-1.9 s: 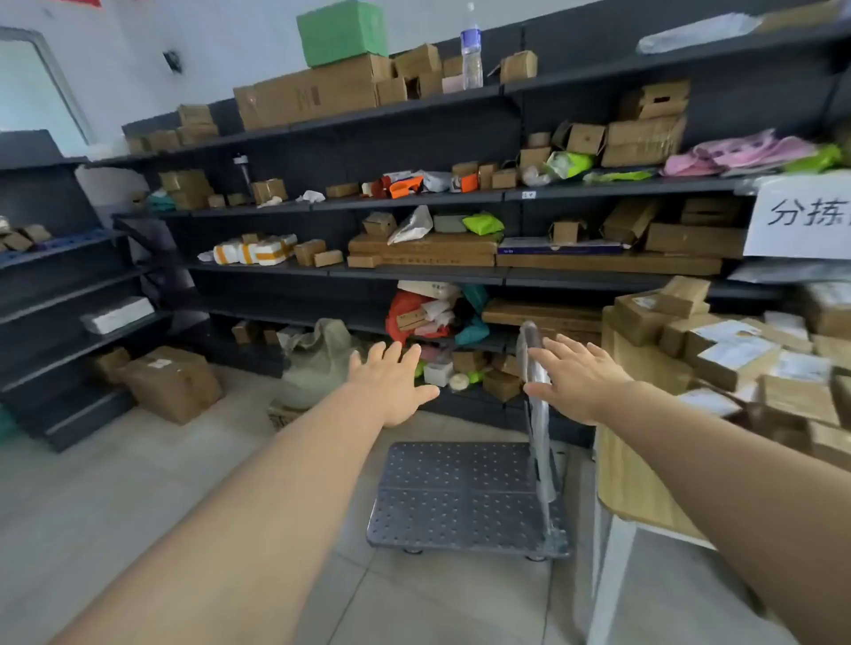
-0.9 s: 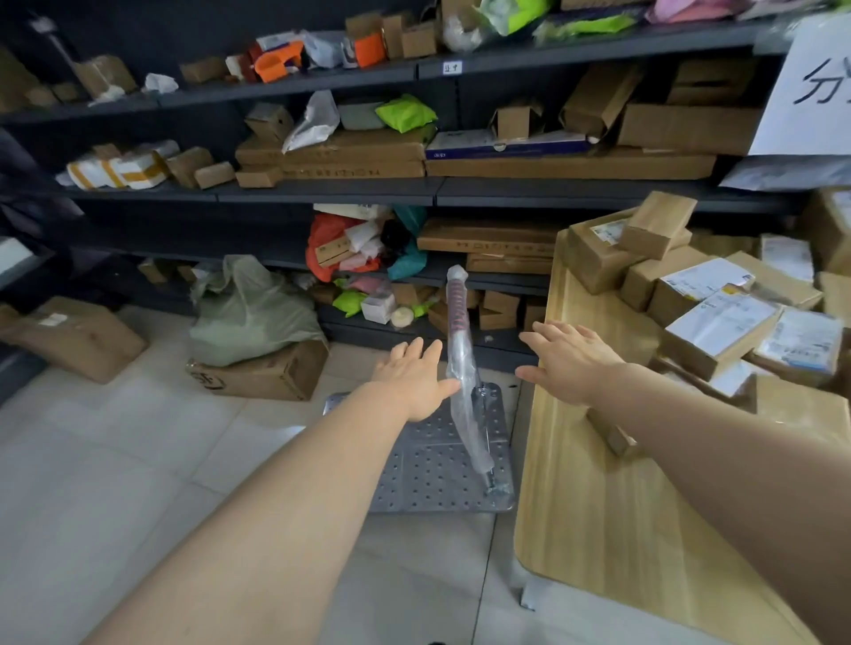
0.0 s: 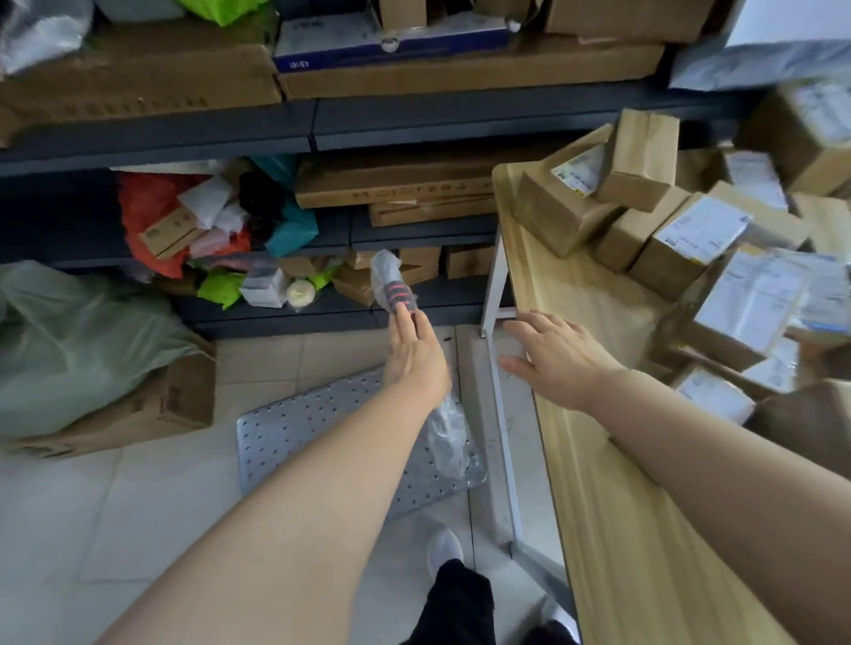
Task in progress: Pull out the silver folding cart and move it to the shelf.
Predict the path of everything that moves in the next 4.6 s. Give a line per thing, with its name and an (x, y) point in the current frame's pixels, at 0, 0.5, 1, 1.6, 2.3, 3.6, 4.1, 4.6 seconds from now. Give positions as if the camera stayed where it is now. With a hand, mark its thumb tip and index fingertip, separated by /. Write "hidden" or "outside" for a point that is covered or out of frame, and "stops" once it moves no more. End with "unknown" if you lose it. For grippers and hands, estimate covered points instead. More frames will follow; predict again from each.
silver folding cart: (415, 446) (392, 466) (362, 481) (297, 533) (287, 549) outside outside outside
left hand: (438, 367)/(413, 306) (396, 435)/(392, 360) (329, 593)/(319, 511) outside outside outside outside outside
right hand: (498, 354)/(504, 317) (480, 402)/(477, 359) (416, 506)/(408, 459) outside/(234, 630) outside outside outside outside

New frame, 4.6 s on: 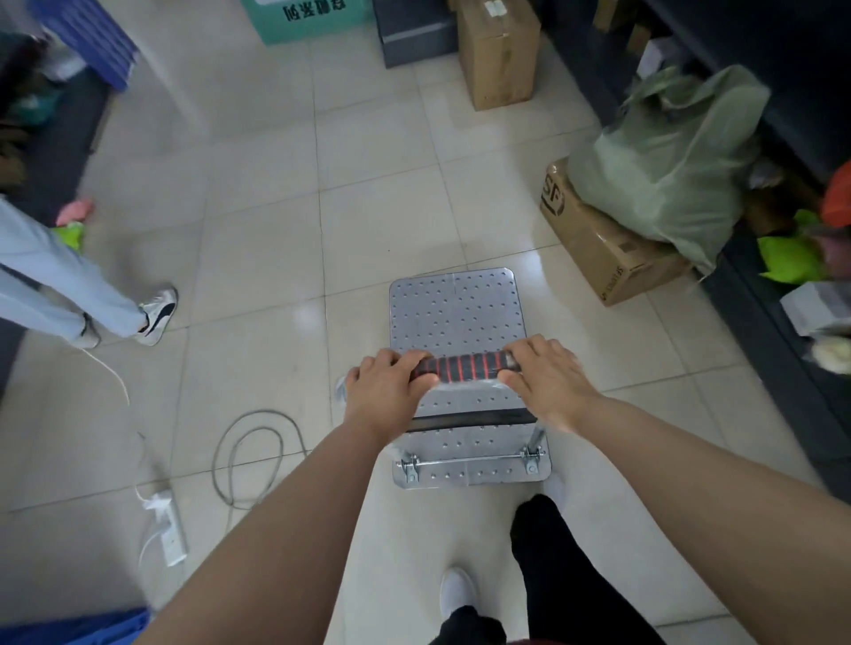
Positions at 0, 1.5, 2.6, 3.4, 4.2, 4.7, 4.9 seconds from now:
silver folding cart: (464, 370) (422, 51) outside outside outside outside outside
left hand: (430, 371)/(428, 357) (394, 80)/(390, 86) outside outside outside outside outside
right hand: (501, 371)/(506, 359) (438, 74)/(439, 76) outside outside outside outside outside

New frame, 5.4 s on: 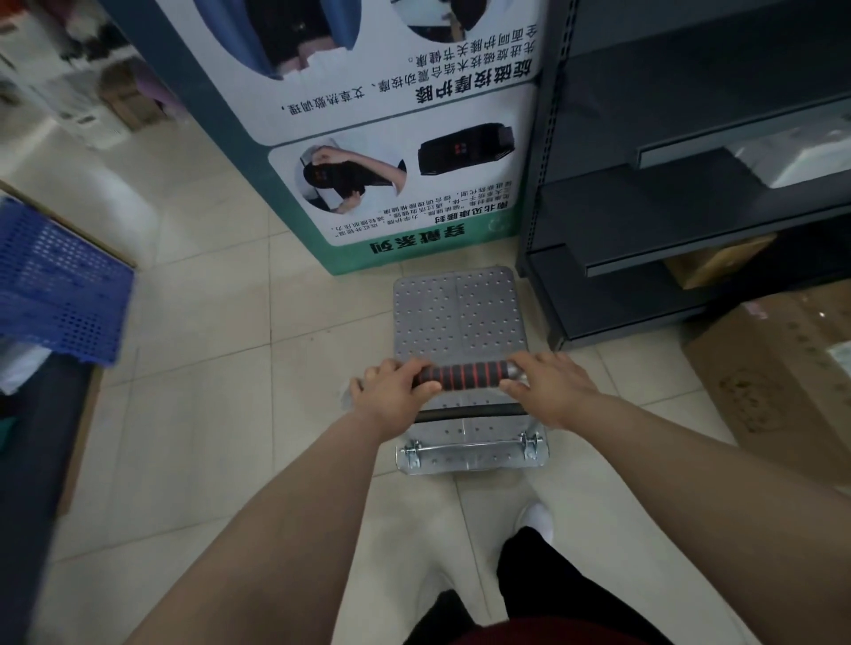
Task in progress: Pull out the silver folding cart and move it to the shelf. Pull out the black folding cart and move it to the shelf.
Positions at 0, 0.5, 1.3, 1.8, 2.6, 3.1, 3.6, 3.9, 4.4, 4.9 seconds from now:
silver folding cart: (464, 366) (436, 396) (584, 483) hidden hidden hidden hidden hidden hidden hidden
left hand: (436, 380)/(432, 366) (433, 391)/(432, 373) outside unknown
right hand: (501, 379)/(508, 365) (503, 400)/(516, 357) outside unknown

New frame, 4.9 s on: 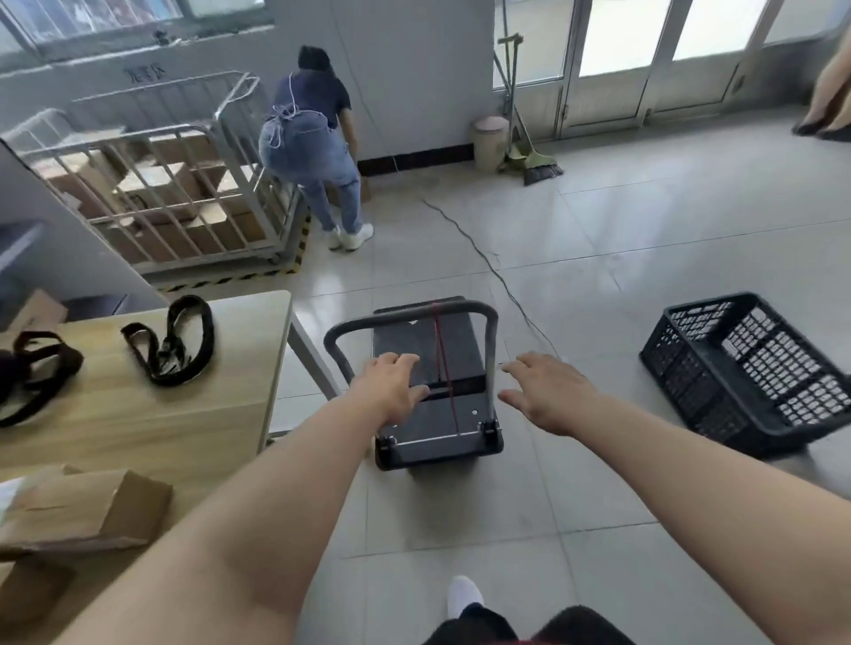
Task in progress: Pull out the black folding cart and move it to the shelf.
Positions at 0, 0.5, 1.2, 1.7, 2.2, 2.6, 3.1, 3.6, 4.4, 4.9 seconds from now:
black folding cart: (432, 383) (432, 383) (430, 386) (437, 410) (450, 443) (471, 484) (476, 546) (474, 608) outside outside
left hand: (426, 384)/(414, 351) (393, 315)/(379, 296) (396, 332)/(395, 327) (409, 380)/(408, 375) (445, 445)/(438, 441) (534, 537)/(519, 525) outside outside outside outside
right hand: (499, 388)/(504, 363) (448, 308)/(449, 286) (443, 325)/(443, 322) (471, 371)/(472, 370) (509, 430)/(513, 425) (598, 496)/(578, 487) outside/(632, 640) outside outside outside

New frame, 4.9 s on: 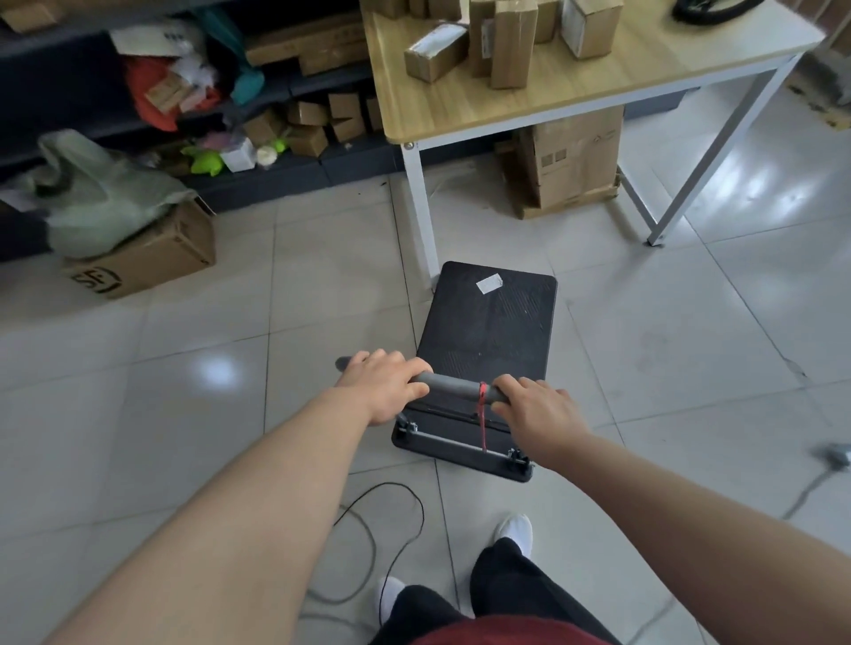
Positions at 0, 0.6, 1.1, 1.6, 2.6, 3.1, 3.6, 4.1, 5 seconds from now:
black folding cart: (481, 370) (380, 474) (323, 469) (330, 386) (248, 271) (212, 245) (170, 241) (78, 249) outside
left hand: (426, 381)/(427, 374) (331, 476)/(339, 462) (276, 478)/(284, 464) (288, 409)/(291, 399) (233, 284)/(236, 289) (197, 263)/(198, 271) (156, 254)/(159, 268) (69, 252)/(75, 267) outside
right hand: (496, 399)/(498, 393) (403, 502)/(408, 493) (348, 483)/(353, 471) (354, 382)/(351, 374) (282, 248)/(278, 249) (228, 219)/(222, 226) (182, 212)/(174, 222) (94, 216)/(89, 226) outside

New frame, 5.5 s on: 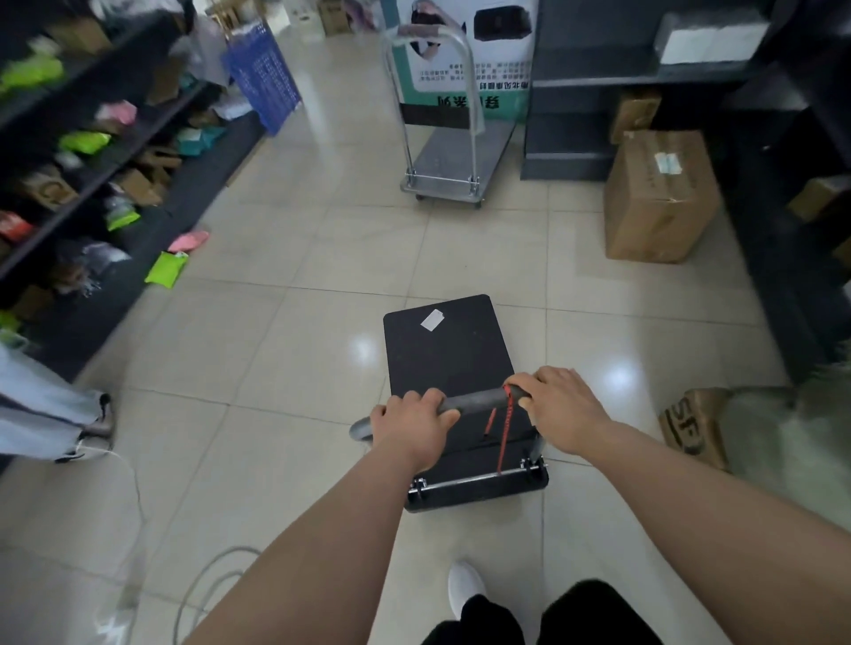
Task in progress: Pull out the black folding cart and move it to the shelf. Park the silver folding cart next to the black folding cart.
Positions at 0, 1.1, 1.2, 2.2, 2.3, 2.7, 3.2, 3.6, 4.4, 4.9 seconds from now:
black folding cart: (457, 399) (406, 271) (400, 261) (355, 189) (353, 185) (337, 167) (328, 154) (329, 149) (346, 132) (346, 132)
left hand: (448, 407)/(436, 405) (391, 188)/(386, 198) (382, 176)/(377, 186) (319, 100)/(319, 108) (315, 93)/(315, 102) (292, 75)/(292, 84) (283, 64)/(283, 71) (306, 42)/(305, 38) (412, 29)/(414, 24) (422, 22)/(425, 24)
right hand: (522, 394)/(507, 383) (432, 176)/(425, 176) (422, 165)/(415, 166) (349, 86)/(344, 87) (345, 82)/(341, 83) (319, 69)/(318, 71) (309, 56)/(308, 59) (333, 44)/(336, 37) (443, 31)/(448, 24) (455, 28)/(456, 32)

